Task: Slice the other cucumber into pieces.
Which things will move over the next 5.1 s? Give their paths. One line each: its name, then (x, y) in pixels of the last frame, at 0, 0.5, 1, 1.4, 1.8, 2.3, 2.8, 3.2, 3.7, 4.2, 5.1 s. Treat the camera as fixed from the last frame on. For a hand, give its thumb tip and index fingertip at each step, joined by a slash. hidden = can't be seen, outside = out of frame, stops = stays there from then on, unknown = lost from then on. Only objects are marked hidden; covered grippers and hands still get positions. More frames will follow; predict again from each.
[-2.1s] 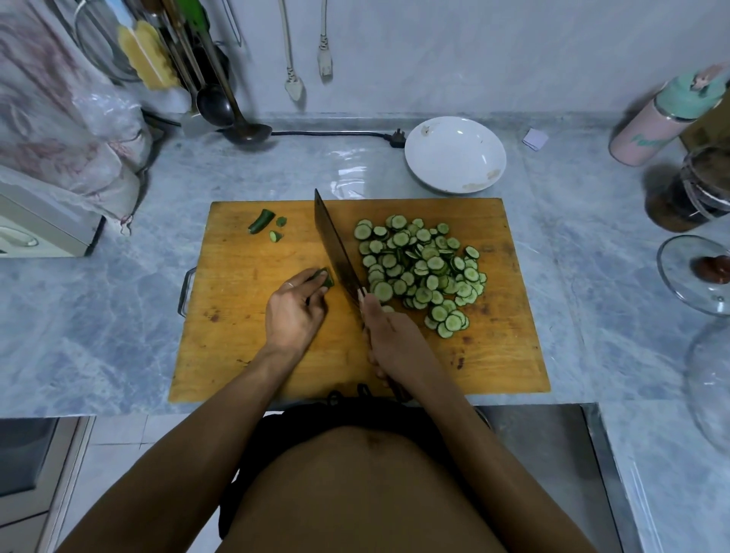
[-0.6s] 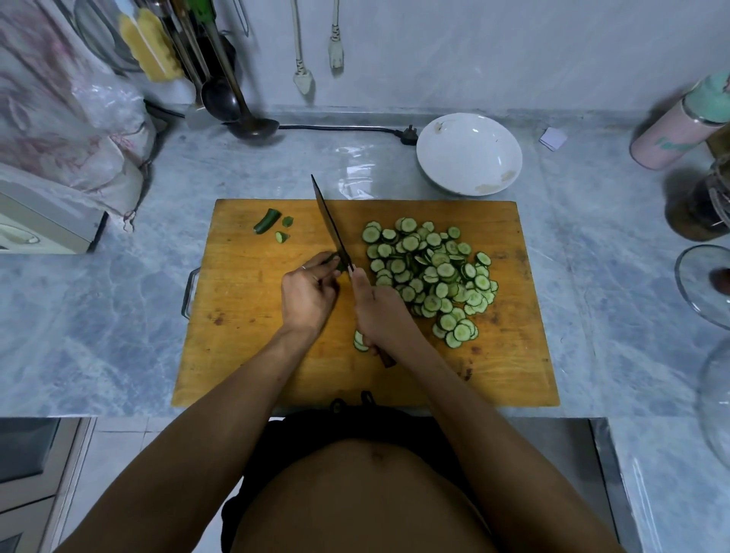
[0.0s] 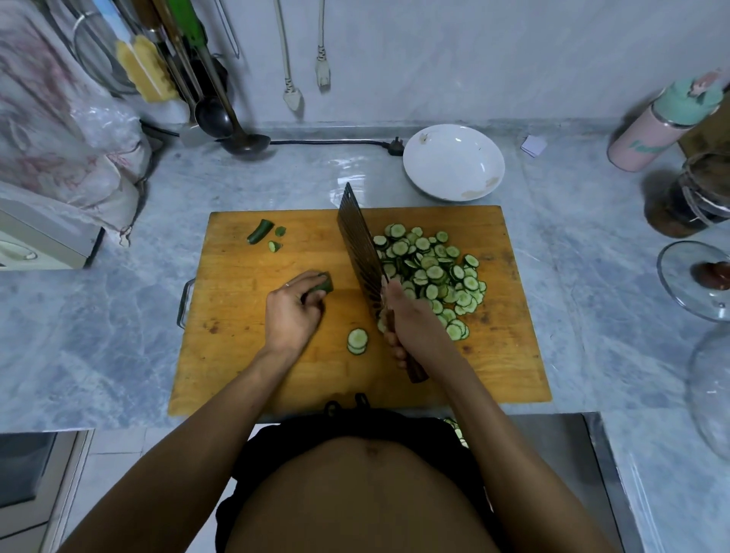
black striped cleaver: (363, 251) (338, 299) (371, 280) (335, 273) (326, 271) (323, 265) (355, 271) (333, 277) (326, 278) (337, 279) (370, 288)
dark green cucumber piece: (321, 285) (297, 311) (321, 317) (328, 296) (332, 295) (330, 295) (330, 298) (329, 297) (326, 298) (318, 294) (317, 327)
left hand: (316, 292)/(322, 277) (301, 315)/(298, 299) (319, 323)/(323, 304) (324, 304)/(329, 291) (324, 304)/(328, 293) (315, 308)/(325, 294) (321, 310)/(327, 295) (315, 310)/(328, 294) (315, 305)/(324, 296) (310, 301)/(313, 290) (314, 334)/(313, 320)
right hand: (391, 274)/(389, 329) (374, 318)/(371, 371) (404, 293)/(402, 343) (369, 306)/(375, 358) (359, 310)/(372, 361) (349, 297)/(362, 352) (376, 302)/(370, 362) (369, 321)/(371, 372) (359, 323)/(365, 374) (367, 321)/(363, 382) (408, 308)/(411, 361)

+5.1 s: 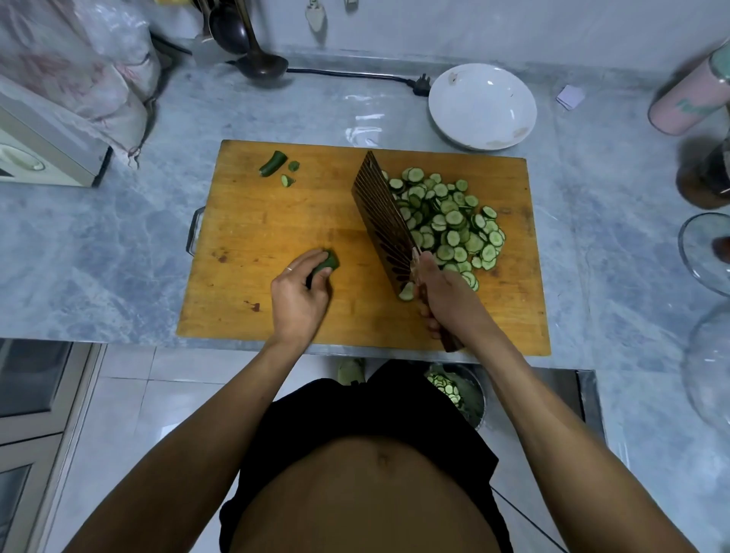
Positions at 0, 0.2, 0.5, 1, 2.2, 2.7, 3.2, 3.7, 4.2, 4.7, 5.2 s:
black striped cleaver: (386, 223) (372, 225) (356, 226) (360, 230) (365, 232) (354, 237) (350, 229) (387, 233) (375, 237) (354, 241) (352, 246)
dark green cucumber piece: (326, 263) (344, 253) (348, 249) (349, 252) (347, 260) (345, 261) (339, 263) (331, 258) (347, 262) stops
left hand: (323, 269)/(324, 256) (338, 263)/(341, 250) (336, 262)/(344, 247) (330, 269)/(343, 252) (344, 266)/(345, 254) (341, 267)/(342, 255) (340, 266)/(341, 250) (335, 268)/(333, 244) (351, 268)/(345, 252) (346, 269)/(345, 256) (337, 272)/(340, 263)
right hand: (422, 247)/(419, 300) (405, 258)/(406, 309) (392, 270)/(397, 324) (396, 271)/(407, 330) (398, 277)/(399, 327) (388, 279)/(394, 338) (375, 267)/(375, 322) (408, 267)/(406, 319) (404, 283)/(402, 336) (390, 290)/(398, 344) (385, 291)/(394, 346)

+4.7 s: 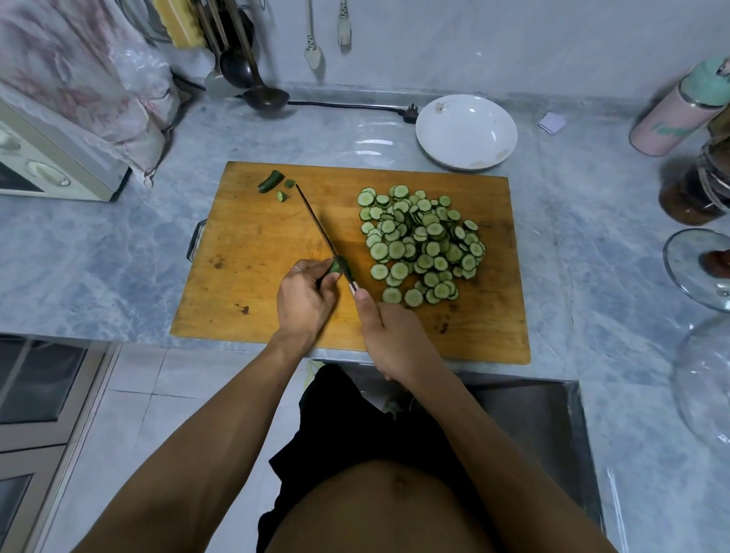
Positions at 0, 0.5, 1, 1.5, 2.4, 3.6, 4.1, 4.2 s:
black striped cleaver: (327, 242) (327, 247) (330, 237) (370, 224) (400, 276) (380, 273) (396, 261) (396, 256)
dark green cucumber piece: (334, 268) (333, 269) (334, 272) (329, 266) (329, 266) (329, 266) (363, 278) (360, 285)
left hand: (330, 274)/(330, 264) (321, 277)/(325, 271) (322, 279)/(327, 267) (313, 247)/(317, 233) (367, 244)/(387, 236) (320, 287)/(305, 260) (367, 293)/(365, 258) (371, 290)/(367, 270)
right hand: (359, 287)/(368, 340) (356, 289)/(366, 344) (353, 268)/(357, 321) (400, 261)/(418, 301) (415, 311)/(444, 314) (422, 293)/(417, 339) (433, 284)/(427, 328) (428, 278)/(421, 322)

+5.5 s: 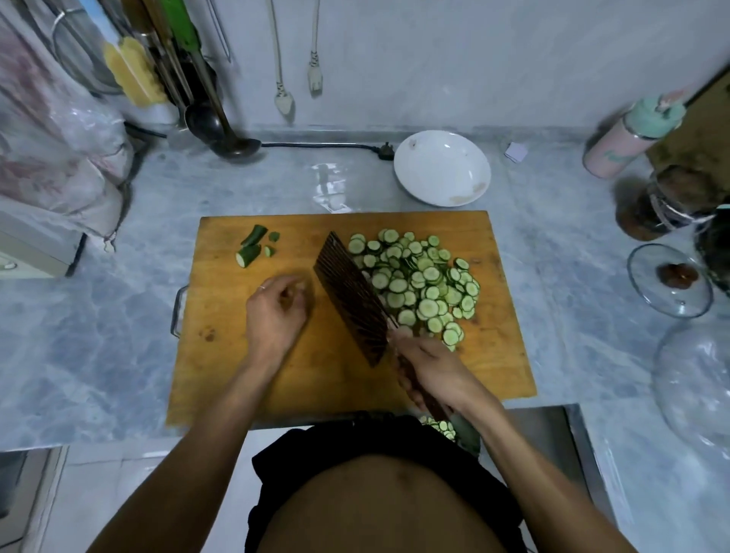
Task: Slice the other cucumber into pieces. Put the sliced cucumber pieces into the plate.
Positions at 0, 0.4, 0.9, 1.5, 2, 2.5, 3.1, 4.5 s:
black striped cleaver: (355, 299) (389, 300) (452, 267) (495, 247) (492, 254) (534, 228) (528, 230) (496, 278)
white plate: (443, 168) (443, 168) (443, 168) (443, 168) (443, 168) (444, 172) (387, 209) (260, 323)
left hand: (299, 290)/(302, 278) (332, 315)/(336, 304) (382, 263)/(366, 243) (415, 253)/(395, 225) (424, 247)/(418, 228) (426, 199)/(421, 206) (363, 254)/(369, 257) (367, 309)/(379, 316)
right hand: (393, 331)/(404, 375) (427, 333)/(436, 375) (482, 317)/(481, 357) (519, 292)/(531, 329) (517, 295)/(531, 329) (551, 270)/(545, 312) (544, 285)/(538, 331) (507, 333)/(511, 368)

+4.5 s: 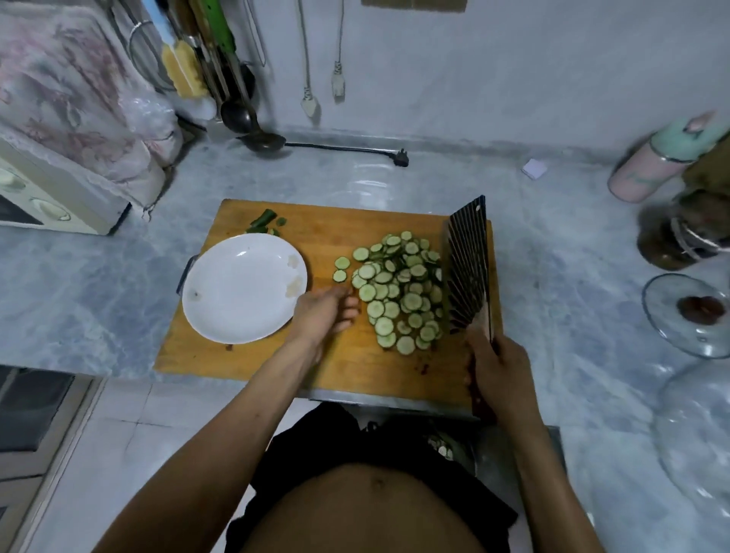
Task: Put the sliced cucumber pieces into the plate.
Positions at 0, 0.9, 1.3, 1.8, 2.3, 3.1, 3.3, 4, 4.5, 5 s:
black striped cleaver: (468, 268) (505, 315) (469, 294) (458, 288) (462, 275) (391, 266) (329, 268) (294, 270) (307, 265) (484, 311)
bunch of cucumber slices: (399, 288) (399, 288) (410, 285) (416, 282) (421, 268) (360, 254) (303, 261) (244, 290) stops
left hand: (344, 285)/(355, 294) (390, 264)/(370, 249) (420, 270)/(398, 248) (463, 281)/(445, 255) (460, 267)/(447, 255) (384, 254)/(372, 249) (321, 259)/(312, 256) (267, 262)/(271, 241) (256, 284)/(270, 269) (411, 358)/(394, 288)
right hand: (472, 324)/(471, 360) (520, 356)/(504, 367) (485, 333)/(477, 347) (474, 326)/(474, 345) (479, 310)/(475, 334) (411, 302)/(412, 329) (350, 299)/(357, 326) (321, 298)/(335, 317) (341, 296)/(348, 322) (499, 357)/(483, 376)

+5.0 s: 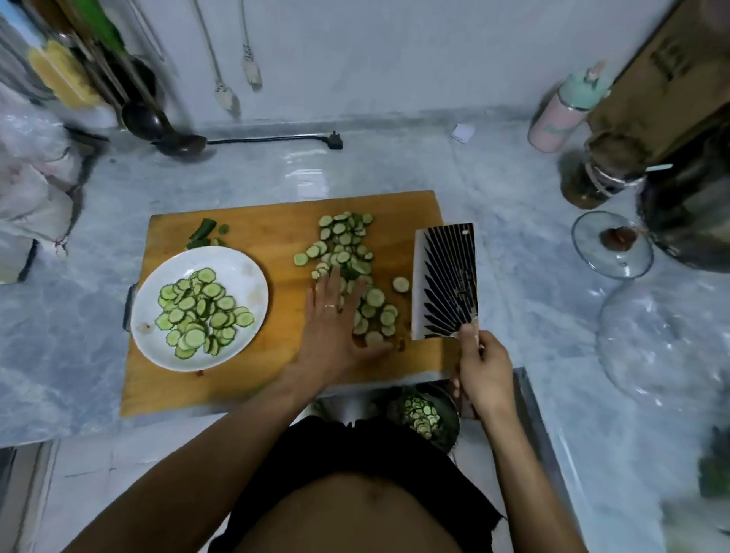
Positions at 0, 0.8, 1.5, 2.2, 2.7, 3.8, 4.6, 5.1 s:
black striped cleaver: (446, 283) (404, 278) (394, 277) (272, 283) (239, 271) (248, 265) (248, 240) (373, 218)
bunch of cucumber slices: (365, 296) (373, 289) (374, 277) (255, 291) (223, 293) (222, 310) stops
left hand: (388, 342)/(358, 278) (367, 265)/(331, 244) (376, 259)/(356, 242) (250, 265)/(225, 259) (202, 269)/(193, 264) (213, 277)/(210, 264) (225, 320)/(229, 309) (302, 262)/(294, 241)
right hand: (467, 322)/(456, 342) (420, 317)/(416, 336) (409, 313)/(411, 337) (297, 311)/(313, 335) (269, 295)/(285, 315) (290, 275)/(305, 288) (288, 257)/(303, 277) (404, 249)/(403, 274)

